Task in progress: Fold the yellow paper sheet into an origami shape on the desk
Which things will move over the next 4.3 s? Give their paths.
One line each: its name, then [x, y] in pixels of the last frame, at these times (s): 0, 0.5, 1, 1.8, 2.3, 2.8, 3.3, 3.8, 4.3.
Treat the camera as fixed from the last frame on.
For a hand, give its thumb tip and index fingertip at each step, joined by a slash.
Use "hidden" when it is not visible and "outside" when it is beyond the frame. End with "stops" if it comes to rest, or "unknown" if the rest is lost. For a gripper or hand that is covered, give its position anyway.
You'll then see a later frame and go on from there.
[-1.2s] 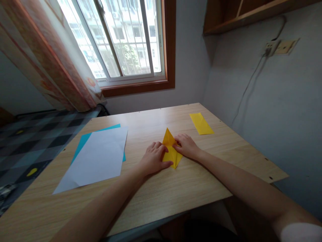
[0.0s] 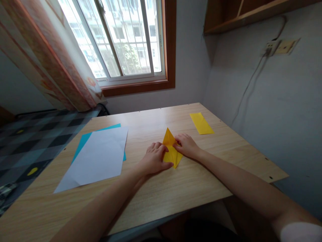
left hand: [172, 164]/[168, 153] [173, 170]/[168, 154] [170, 158]/[167, 153] [174, 168]/[167, 155] [176, 163]/[167, 155] [177, 162]/[168, 154] [178, 170]/[168, 155] [165, 150]/[163, 142] [164, 150]/[164, 142]
right hand: [174, 145]/[176, 145] [174, 145]/[176, 145] [174, 145]/[176, 145] [174, 146]/[176, 145] [170, 154]/[173, 140] [172, 155]/[173, 141] [173, 147]/[176, 141] [172, 146]/[176, 142] [176, 143]/[178, 146]

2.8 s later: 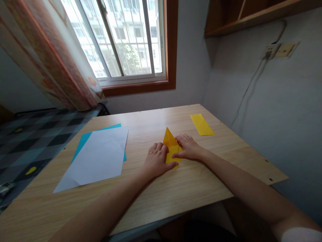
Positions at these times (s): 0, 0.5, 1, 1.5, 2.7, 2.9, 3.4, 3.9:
left hand: [177, 163]/[168, 155] [179, 170]/[168, 156] [165, 151]/[163, 142] [164, 151]/[164, 143] [174, 163]/[169, 145] [175, 166]/[171, 145] stops
right hand: [172, 156]/[173, 142] [173, 148]/[176, 141] [173, 146]/[176, 142] [176, 144]/[178, 147] [173, 153]/[171, 140] [173, 152]/[171, 140] [174, 150]/[171, 140] [173, 147]/[171, 140]

